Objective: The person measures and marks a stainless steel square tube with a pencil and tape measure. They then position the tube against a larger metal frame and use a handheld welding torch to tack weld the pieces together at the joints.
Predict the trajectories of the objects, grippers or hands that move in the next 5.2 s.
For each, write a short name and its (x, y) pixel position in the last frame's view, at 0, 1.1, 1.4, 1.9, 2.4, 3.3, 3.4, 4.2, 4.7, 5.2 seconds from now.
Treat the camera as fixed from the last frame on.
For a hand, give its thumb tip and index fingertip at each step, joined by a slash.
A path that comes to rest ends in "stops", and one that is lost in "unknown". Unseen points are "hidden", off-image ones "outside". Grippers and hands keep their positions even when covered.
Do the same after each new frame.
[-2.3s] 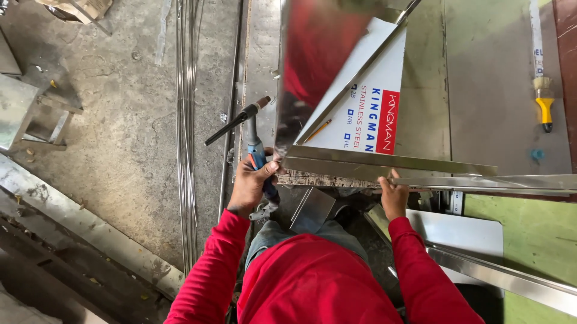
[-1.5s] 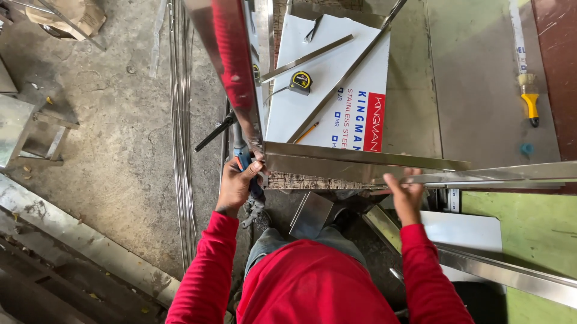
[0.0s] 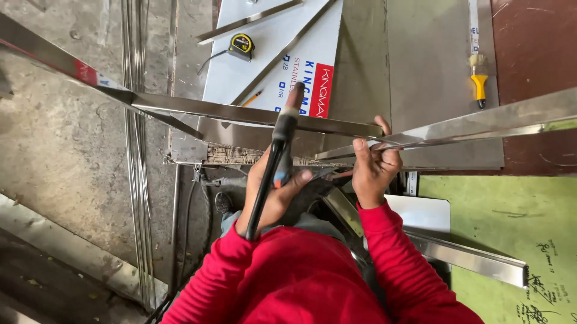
TIG welding torch with blue handle: (283, 162) (266, 140) (264, 131) (263, 136) (270, 137) (275, 136) (275, 137) (276, 136) (276, 139) (254, 185)
stainless steel square tube crossbar: (257, 116) (242, 119) (246, 118) (246, 119) (243, 118) (241, 114) (240, 115) (237, 108) (232, 108) (241, 105)
left hand: (311, 174)/(295, 160) (288, 162)/(280, 112) (280, 153)/(277, 102) (272, 152)/(280, 113) (278, 155)/(283, 115) (285, 155)/(288, 116) (285, 155)/(288, 116) (288, 156)/(288, 120) (290, 160)/(287, 116) (271, 215)/(264, 177)
right hand: (359, 141)/(381, 123) (362, 144)/(372, 129) (362, 149)/(381, 120) (360, 146)/(371, 128) (358, 145)/(369, 131) (363, 146)/(374, 131) (362, 145)/(373, 131) (361, 142)/(370, 129) (362, 144)/(373, 130) (363, 142)/(375, 129)

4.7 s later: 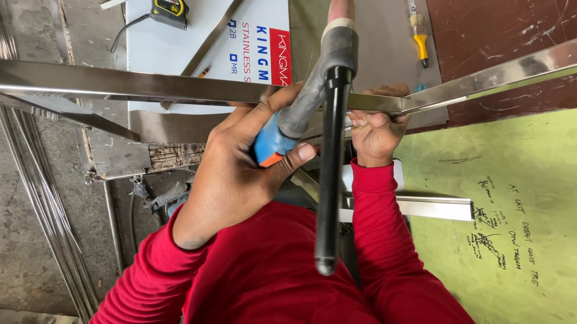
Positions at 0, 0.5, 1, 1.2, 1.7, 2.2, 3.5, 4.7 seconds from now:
TIG welding torch with blue handle: (287, 126) (258, 196) (292, 188) (288, 181) (337, 173) (341, 175) (333, 175) outside
stainless steel square tube crossbar: (198, 89) (203, 86) (209, 85) (206, 82) (207, 86) (207, 88) (201, 85) (251, 119)
left hand: (311, 152)/(298, 88) (289, 231)/(269, 182) (302, 208)/(278, 174) (296, 202)/(259, 170) (334, 194)/(319, 156) (340, 196)/(324, 157) (332, 195)/(313, 160) outside
right hand: (374, 117)/(381, 98) (369, 114)/(378, 97) (355, 109)/(367, 96) (352, 108)/(368, 94) (354, 105)/(368, 95) (352, 105)/(362, 99) (349, 102)/(365, 93) (327, 154)/(318, 144)

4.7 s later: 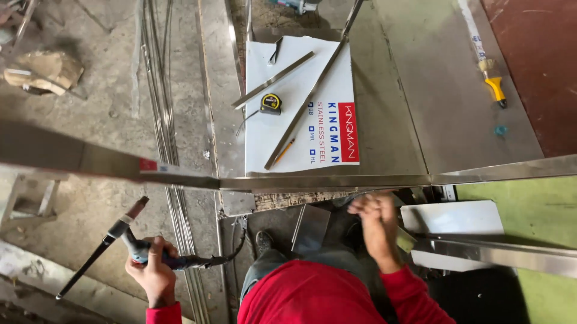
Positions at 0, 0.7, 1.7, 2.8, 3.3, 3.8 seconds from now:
TIG welding torch with blue handle: (137, 247) (153, 225) (133, 249) outside outside outside
stainless steel square tube crossbar: (325, 183) (327, 181) (338, 179) (324, 176) stops
left hand: (161, 239)/(163, 247) (174, 220)/(172, 234) (159, 240)/(156, 252) outside outside outside
right hand: (380, 208)/(375, 199) (364, 156)/(354, 185) (375, 155)/(374, 181) (232, 222)/(241, 228) (185, 195)/(184, 193) (188, 82)/(198, 92)

